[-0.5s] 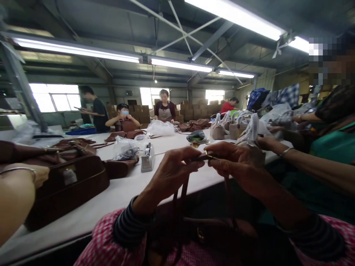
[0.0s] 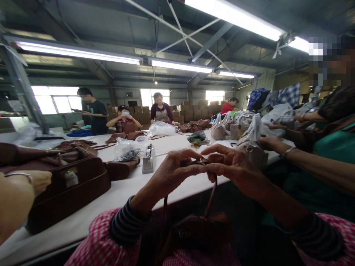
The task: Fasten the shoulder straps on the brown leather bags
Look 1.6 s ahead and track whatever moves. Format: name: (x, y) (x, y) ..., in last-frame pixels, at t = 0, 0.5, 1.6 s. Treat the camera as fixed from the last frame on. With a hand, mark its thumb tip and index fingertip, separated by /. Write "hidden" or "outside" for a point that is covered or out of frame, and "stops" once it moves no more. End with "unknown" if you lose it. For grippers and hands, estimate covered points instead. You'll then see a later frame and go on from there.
left hand: (208, 166)/(205, 165) (206, 174)/(204, 176) (215, 187)/(209, 188)
right hand: (207, 166)/(201, 157) (204, 175)/(201, 176) (215, 188)/(213, 190)

